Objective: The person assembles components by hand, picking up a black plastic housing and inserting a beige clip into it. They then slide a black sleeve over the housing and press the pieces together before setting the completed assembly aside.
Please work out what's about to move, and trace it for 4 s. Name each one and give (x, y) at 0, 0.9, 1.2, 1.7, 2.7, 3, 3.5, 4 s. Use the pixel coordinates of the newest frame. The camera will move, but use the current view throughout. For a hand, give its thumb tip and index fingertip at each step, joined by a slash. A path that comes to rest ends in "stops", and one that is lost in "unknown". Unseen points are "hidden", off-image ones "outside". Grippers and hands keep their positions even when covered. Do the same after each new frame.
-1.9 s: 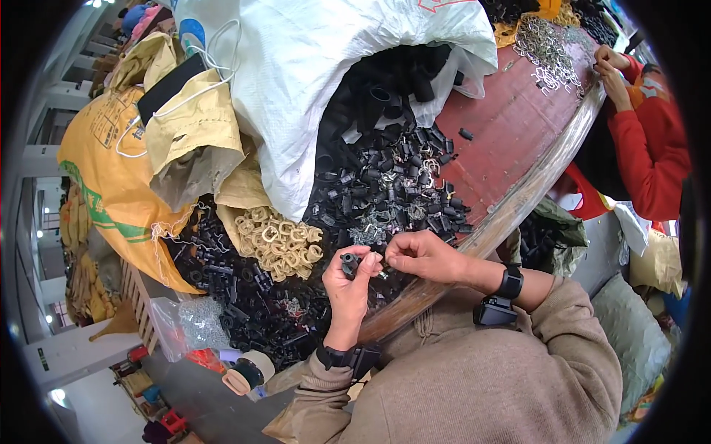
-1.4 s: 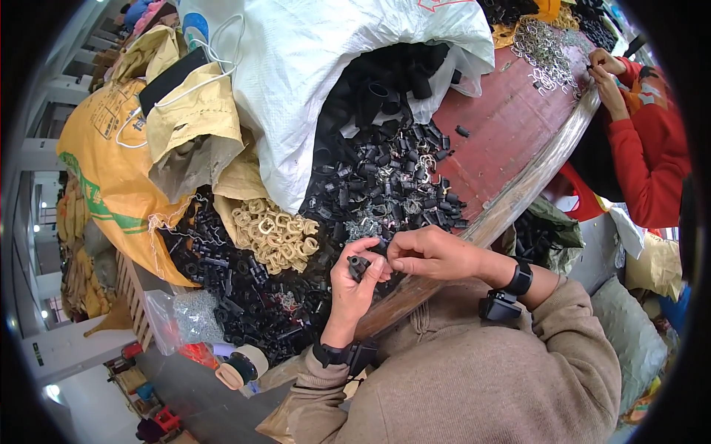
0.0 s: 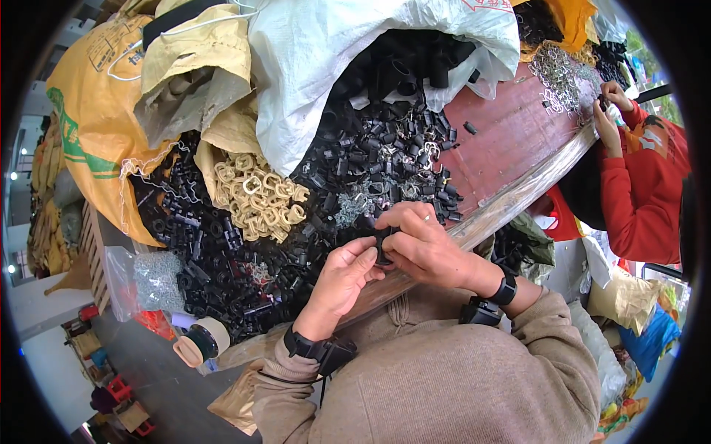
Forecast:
black plastic housing: (382, 245) (374, 246) (381, 249) (365, 239) (346, 236) (321, 237) (319, 237) (333, 243)
left hand: (369, 249)/(379, 234) (362, 255)/(377, 244) (364, 259)/(378, 245) (354, 252)/(368, 240) (336, 243)/(345, 225) (315, 249)/(325, 229) (310, 243)/(318, 223) (323, 254)/(332, 237)
right hand: (395, 256)/(393, 247) (389, 263)/(381, 250) (393, 276)/(380, 260) (386, 195)/(387, 186) (367, 220)/(372, 226) (473, 55)/(478, 65) unknown

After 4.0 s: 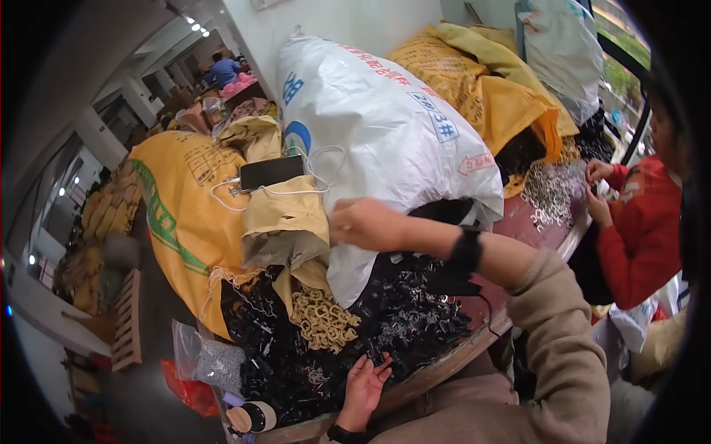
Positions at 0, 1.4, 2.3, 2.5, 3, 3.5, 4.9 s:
black plastic housing: (374, 355) (393, 343) (398, 347) (400, 349) (410, 350) (412, 352) hidden
left hand: (367, 362)/(374, 351) (384, 352)/(392, 338) (388, 357)/(400, 346) (393, 358)/(403, 347) (401, 361)/(408, 351) (403, 361)/(412, 355) unknown
right hand: (343, 231)/(348, 227) (411, 345)/(415, 347) (413, 348)/(413, 350) (414, 348)/(416, 350) (416, 351)/(421, 352) (419, 361)/(421, 356) (429, 278)/(429, 266)

